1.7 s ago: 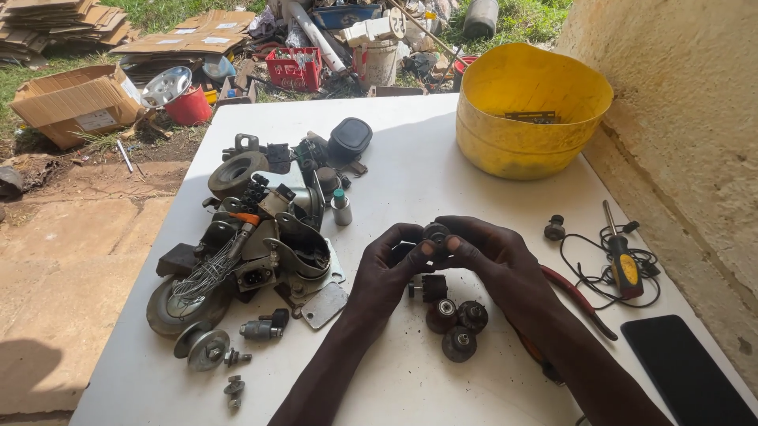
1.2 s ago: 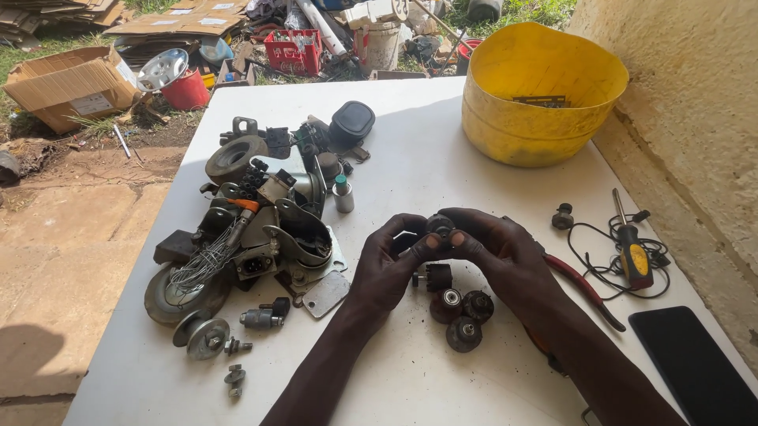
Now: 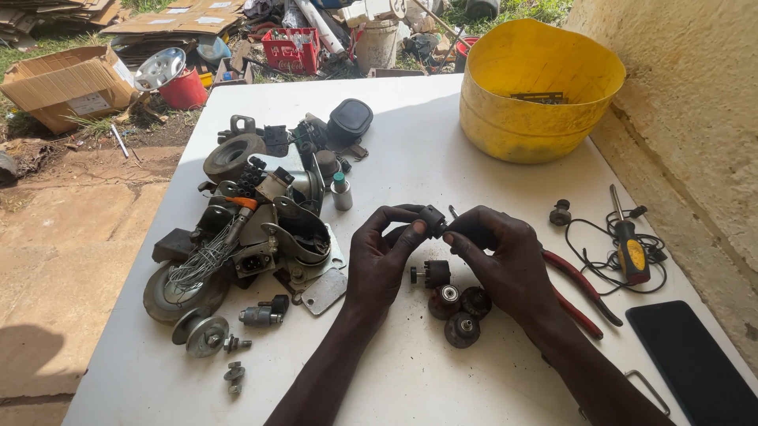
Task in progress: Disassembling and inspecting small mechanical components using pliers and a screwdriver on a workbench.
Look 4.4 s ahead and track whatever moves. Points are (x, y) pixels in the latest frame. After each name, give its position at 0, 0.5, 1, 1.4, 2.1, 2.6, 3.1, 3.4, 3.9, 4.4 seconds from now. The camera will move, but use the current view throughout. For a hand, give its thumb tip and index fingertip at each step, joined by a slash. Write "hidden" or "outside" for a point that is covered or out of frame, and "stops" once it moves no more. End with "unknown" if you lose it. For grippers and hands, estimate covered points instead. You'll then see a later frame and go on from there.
dark round roller with bolt: (431, 221) (434, 221) (433, 223) (433, 221) (435, 231) (437, 225) (447, 227) (483, 158) hidden hidden
left hand: (429, 222)/(423, 217) (429, 229)/(419, 216) (431, 231)/(425, 214) (431, 235)/(411, 191) (440, 250)/(426, 185) (438, 237)/(421, 193) (446, 246)/(439, 208) (426, 225)/(424, 193) (421, 230)/(430, 212) (417, 297)/(444, 260)
right hand: (443, 236)/(445, 231) (445, 236)/(448, 215) (447, 234)/(445, 231) (448, 232)/(440, 224) (451, 236)/(453, 236) (491, 206)/(480, 249) (466, 216)/(441, 226) (489, 142)/(467, 148) (531, 96)/(535, 96) (479, 227)/(475, 224)

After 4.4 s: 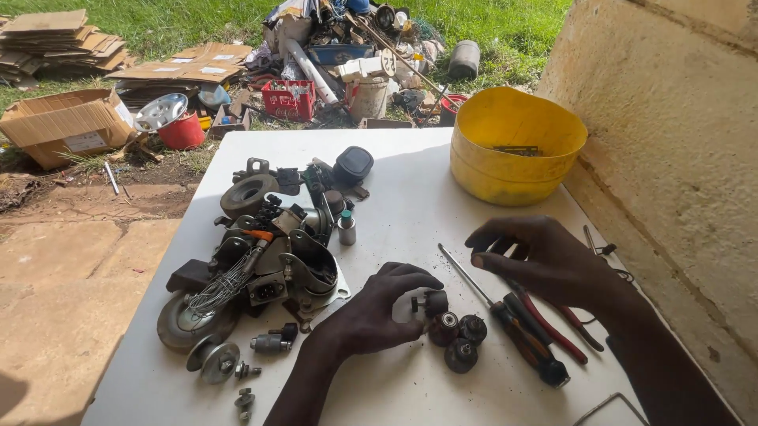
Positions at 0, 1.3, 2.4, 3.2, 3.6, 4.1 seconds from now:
black roller with knob bolt: (432, 303) (431, 283) (441, 275) (429, 265) stops
left hand: (418, 325)/(442, 291) (438, 304)/(442, 267) (442, 282)/(448, 272) (438, 277)/(434, 265) stops
right hand: (472, 260)/(468, 258) (436, 296)/(426, 266) (450, 279)/(431, 268) (450, 275)/(437, 254) (457, 273)/(439, 257) (458, 270)/(445, 252)

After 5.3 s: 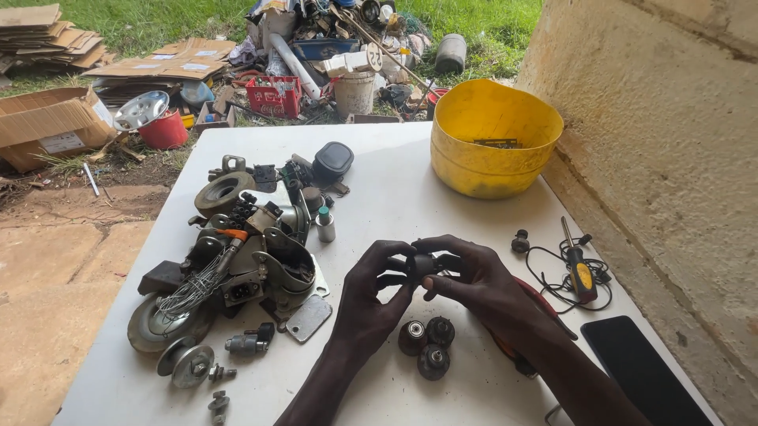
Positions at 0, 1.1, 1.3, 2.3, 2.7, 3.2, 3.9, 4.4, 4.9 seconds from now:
black roller with knob bolt: (422, 266) (469, 132) stops
dark roller with silver bearing: (412, 336) (412, 336) (412, 336) (406, 312) stops
left hand: (421, 275)/(417, 258) (412, 275)/(416, 260) (410, 278)/(418, 266) (407, 317)/(409, 301) (405, 315)/(404, 307) (409, 311)/(404, 308) (405, 325)/(404, 296) (407, 326)/(407, 306) (395, 320)/(403, 301)
right hand: (420, 285)/(411, 252) (505, 84)/(496, 79) (487, 196)/(470, 189) (420, 315)/(418, 305) (410, 314)/(423, 317) (414, 309)/(415, 310) (416, 321)/(409, 305) (417, 316)/(411, 307) (411, 318)/(414, 310)

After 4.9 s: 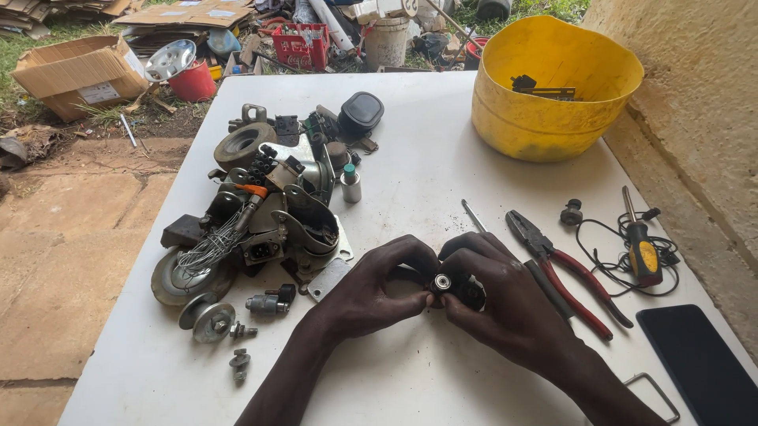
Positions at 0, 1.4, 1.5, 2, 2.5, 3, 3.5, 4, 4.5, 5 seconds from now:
dark roller with silver bearing: (442, 285) (431, 248) (429, 249) (431, 245) (426, 249) (434, 243) (436, 246) (437, 246) (439, 247) (436, 253)
left hand: (427, 298)/(437, 279) (419, 255)/(427, 246) (417, 257)/(425, 248) (422, 251)/(426, 245) (415, 255)/(423, 248) (424, 250)/(429, 244) (423, 254)/(432, 246) (427, 248)/(431, 247) (430, 249)/(433, 247) (448, 275)/(440, 257)
right hand: (444, 297)/(449, 289) (439, 261)/(445, 255) (443, 258)/(449, 254) (443, 256)/(448, 254) (438, 260)/(436, 251) (439, 256)/(442, 248) (441, 260)/(444, 255) (436, 257)/(448, 260) (438, 267)/(435, 245) (439, 252)/(441, 247)

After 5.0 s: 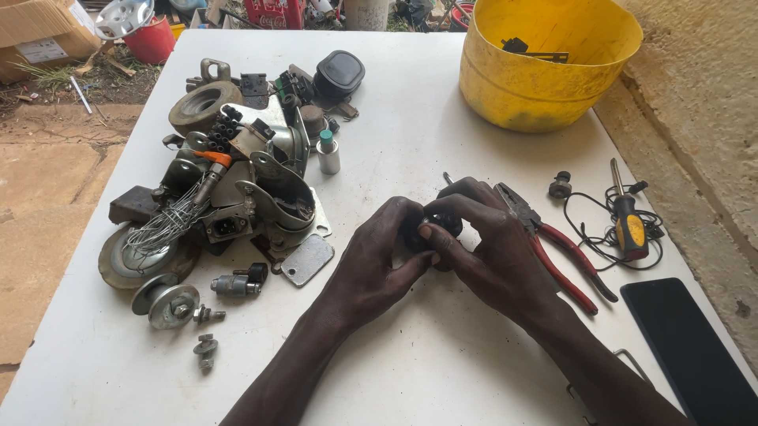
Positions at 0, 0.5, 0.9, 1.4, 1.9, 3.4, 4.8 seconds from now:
dark roller with silver bearing: (420, 230) (420, 228) (422, 230) (421, 223) (428, 219) (423, 223) (430, 212)
left hand: (433, 254)/(425, 234) (412, 237)/(417, 225) (410, 239)/(425, 215) (415, 201)/(429, 194) (422, 146)/(437, 199) (416, 148)/(437, 199) (429, 156)/(441, 208)
right hand: (424, 228)/(426, 223) (434, 232)/(427, 216) (423, 244)/(431, 226) (424, 234)/(431, 209) (416, 226)/(429, 221) (421, 228)/(429, 227) (527, 310)/(533, 253)

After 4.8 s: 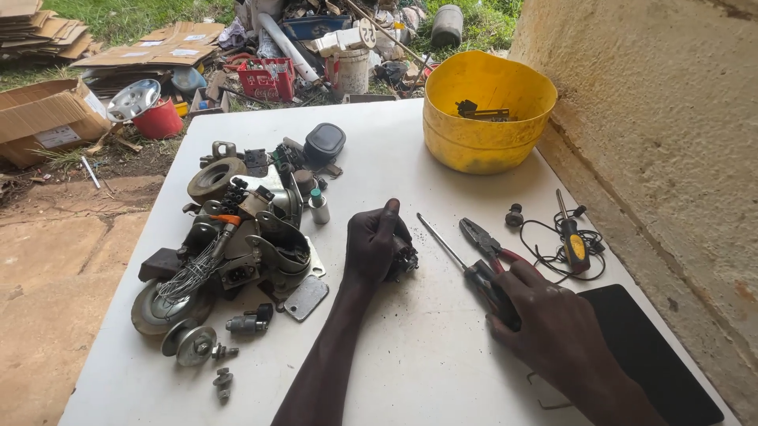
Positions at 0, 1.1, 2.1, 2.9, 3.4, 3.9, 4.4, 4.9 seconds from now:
long black and orange screwdriver: (476, 276) (451, 154) (454, 275) (445, 286) stops
red-handled pliers: (503, 256) (503, 256) hidden (509, 248) (511, 208) (464, 192) (459, 198) (460, 201)
left hand: (395, 200)/(411, 241) (403, 218)/(415, 250) stops
right hand: (494, 321)/(493, 272) (480, 59)/(484, 74) (419, 214)/(418, 205) (538, 284)/(542, 281) (550, 181)/(547, 180) (514, 127)/(481, 132) (466, 147)/(457, 154) (520, 114)/(468, 150)

